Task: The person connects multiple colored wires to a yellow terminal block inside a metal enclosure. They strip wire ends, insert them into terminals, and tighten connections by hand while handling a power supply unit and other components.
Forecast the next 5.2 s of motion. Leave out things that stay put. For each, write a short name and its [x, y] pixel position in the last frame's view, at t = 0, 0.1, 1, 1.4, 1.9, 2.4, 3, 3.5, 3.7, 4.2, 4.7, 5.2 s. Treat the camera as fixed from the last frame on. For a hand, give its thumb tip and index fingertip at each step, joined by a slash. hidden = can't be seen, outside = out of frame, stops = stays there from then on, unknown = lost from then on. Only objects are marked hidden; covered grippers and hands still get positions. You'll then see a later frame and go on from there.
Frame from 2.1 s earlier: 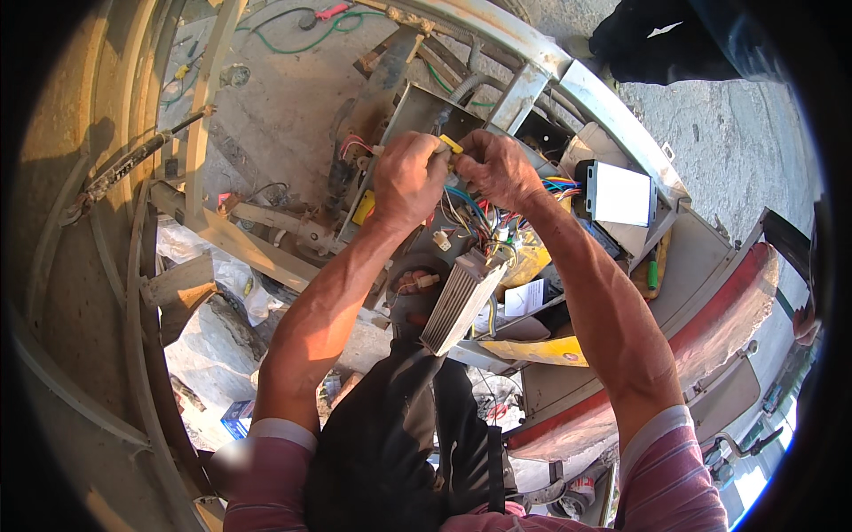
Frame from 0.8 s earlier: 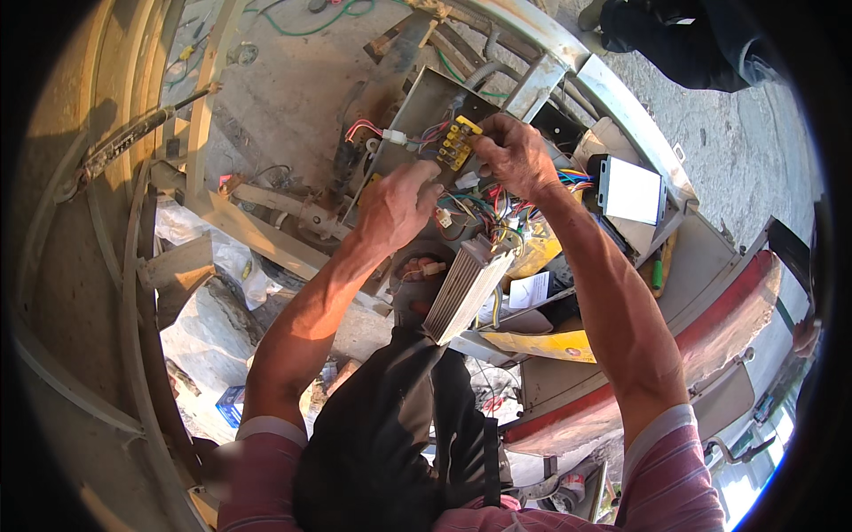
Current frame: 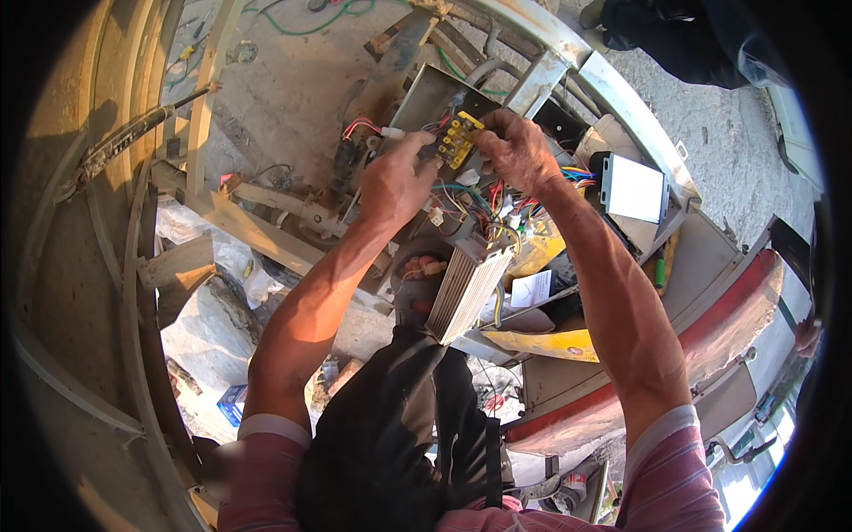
red wires with white connector: [393, 133] [393, 133] [393, 133] [393, 133] [393, 133] [392, 134] [371, 133] [365, 130] [372, 119] [382, 112] [370, 111] [374, 110]
left hand: [434, 163]/[425, 142] [435, 161]/[428, 140] [424, 155]/[425, 146] [434, 162]/[432, 149] [441, 161]/[441, 144] [416, 138]/[414, 133] [438, 141]/[437, 131] [434, 136]/[432, 139] [435, 143]/[434, 141] [440, 142]/[434, 137] [438, 140]/[428, 126] [445, 144]/[437, 133]

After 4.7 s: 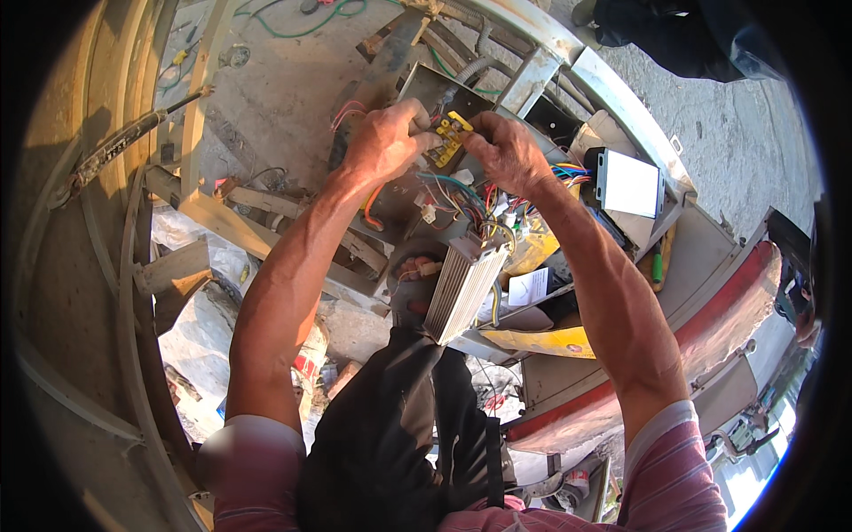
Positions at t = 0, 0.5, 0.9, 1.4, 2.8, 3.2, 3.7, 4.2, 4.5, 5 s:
red wires with white connector: [362, 112] [366, 109] [376, 99] [380, 96] [376, 98] [373, 103] [387, 89] [393, 87] stops
left hand: [431, 140]/[421, 126] [439, 143]/[430, 132] [438, 141]/[431, 131] [439, 140]/[439, 124] [429, 131]/[429, 126] [434, 138]/[431, 128] [435, 133]/[443, 119] [442, 130]/[451, 111] [440, 133]/[450, 117] [444, 134]/[446, 118]
right hand: [463, 136]/[473, 137] [463, 138]/[471, 136] [454, 148]/[458, 128] [460, 145]/[463, 119] [465, 146]/[460, 124] [465, 145]/[459, 124] [462, 145]/[459, 121] [465, 146]/[463, 112] stops

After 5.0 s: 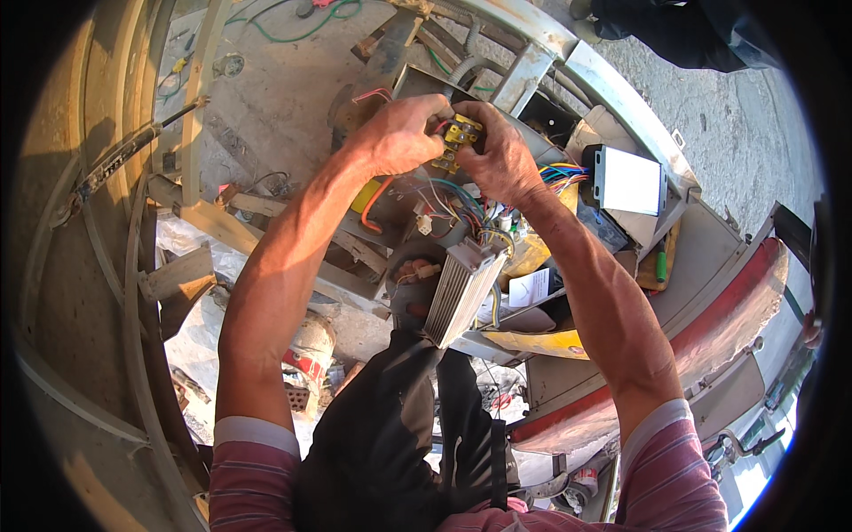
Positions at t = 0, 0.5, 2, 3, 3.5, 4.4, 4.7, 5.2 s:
bundle of colored wires with ring terminals: [463, 201] [463, 201] [459, 202] [477, 214] [486, 205] [478, 200] [472, 201] [466, 198]
right hand: [462, 149]/[460, 110] [461, 151]/[459, 113] [455, 201]/[457, 209] [495, 194]/[471, 207] [503, 206]/[483, 207] [477, 168]/[482, 164] stops

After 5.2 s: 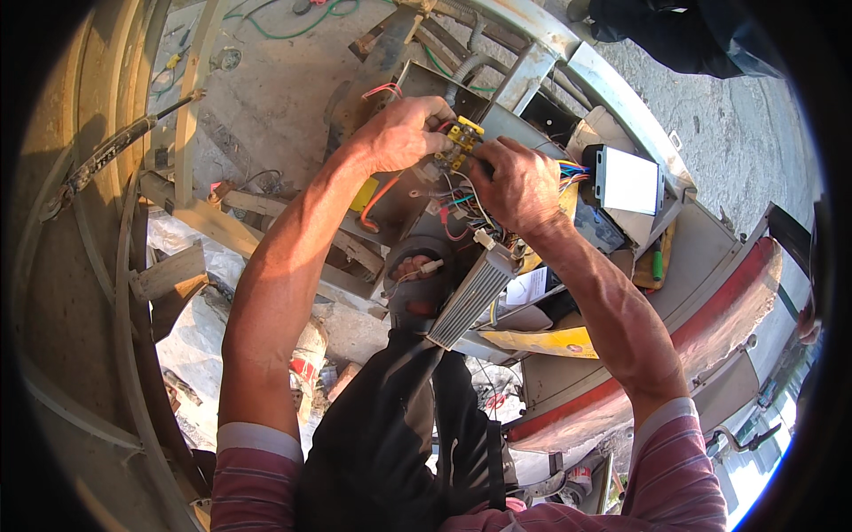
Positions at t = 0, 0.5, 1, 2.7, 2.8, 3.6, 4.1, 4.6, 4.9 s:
red wires with white connector: [394, 94] [399, 93] [398, 94] [390, 96] [390, 97] [397, 115] stops
left hand: [447, 141]/[446, 129] [451, 143]/[447, 125] [445, 144]/[444, 127] [436, 139]/[442, 117] [432, 138]/[438, 115] [372, 214]/[370, 208] [389, 216]/[385, 219] [387, 215]/[384, 213] [384, 217]/[378, 215]
right hand: [474, 165]/[484, 165] [481, 172]/[482, 165] [477, 146]/[474, 124] [458, 154]/[465, 130] [457, 155]/[465, 130] [459, 153]/[468, 135] [458, 155]/[466, 134] [458, 157]/[463, 133] [460, 159]/[460, 128]

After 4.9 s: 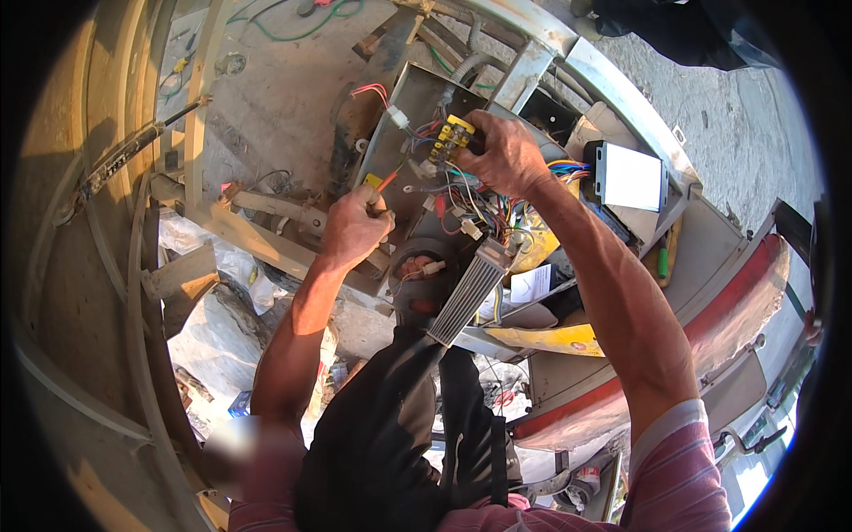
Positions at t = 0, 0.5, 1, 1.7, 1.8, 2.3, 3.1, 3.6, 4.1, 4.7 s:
left hand: [389, 216]/[383, 213] [432, 147]/[429, 142] [467, 197]/[468, 189] [436, 153]/[434, 144] [436, 152]/[434, 143] [437, 161]/[439, 145] stops

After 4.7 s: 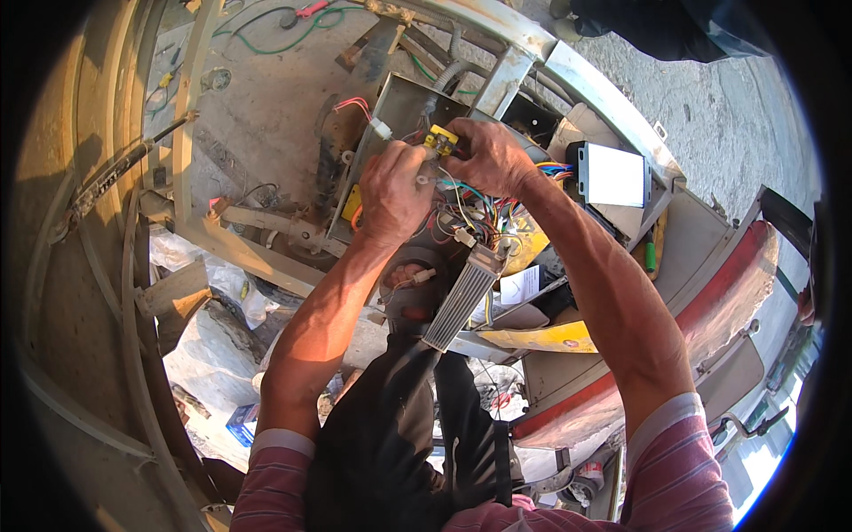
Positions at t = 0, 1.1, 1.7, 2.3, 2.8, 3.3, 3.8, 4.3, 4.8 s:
left hand: [427, 168]/[426, 154] [429, 171]/[425, 156] [425, 170]/[425, 156] [424, 168]/[422, 155] [424, 170]/[422, 155] [389, 165]/[384, 157] [388, 155]/[383, 153] [405, 171]/[400, 162] [387, 162]/[390, 149]

